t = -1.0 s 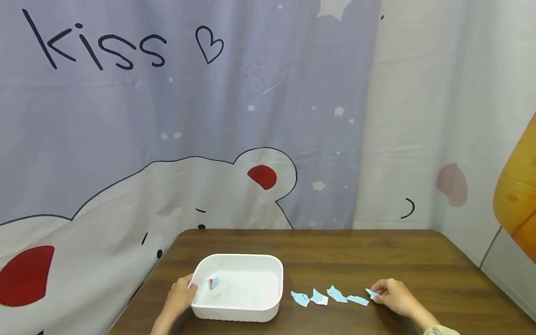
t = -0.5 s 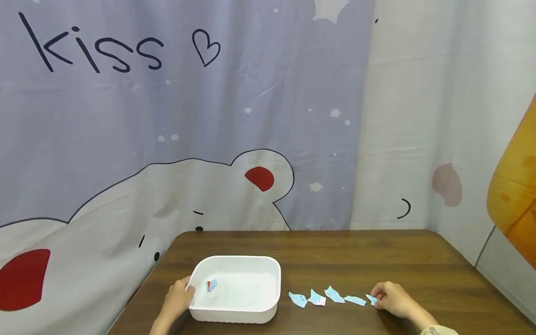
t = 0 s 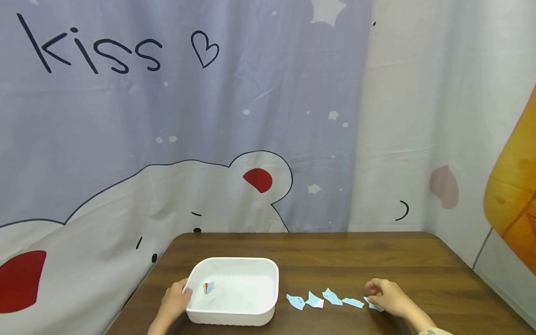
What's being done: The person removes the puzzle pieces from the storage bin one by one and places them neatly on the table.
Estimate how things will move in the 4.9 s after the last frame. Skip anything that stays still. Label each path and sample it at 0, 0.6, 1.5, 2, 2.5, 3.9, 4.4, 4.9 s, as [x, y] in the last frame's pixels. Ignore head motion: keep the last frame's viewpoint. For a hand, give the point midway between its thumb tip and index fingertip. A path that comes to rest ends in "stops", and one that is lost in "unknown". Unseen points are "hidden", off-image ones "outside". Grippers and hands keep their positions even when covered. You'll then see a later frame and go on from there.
right hand: [359, 290] [284, 271] [213, 279] [206, 276] [210, 279] [206, 289] [209, 292] unknown

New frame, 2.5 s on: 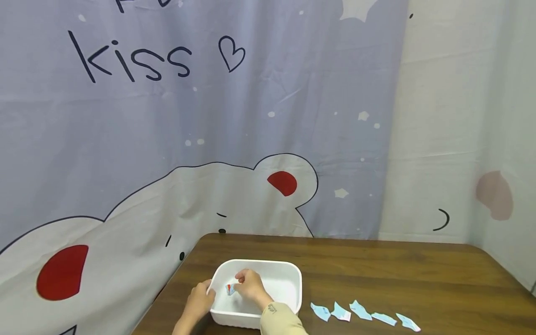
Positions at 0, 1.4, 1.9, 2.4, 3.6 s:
blue puzzle piece with red marking: [231, 288] [230, 291] [231, 292] hidden [310, 261]
right hand: [234, 281] [229, 290] [232, 293] unknown

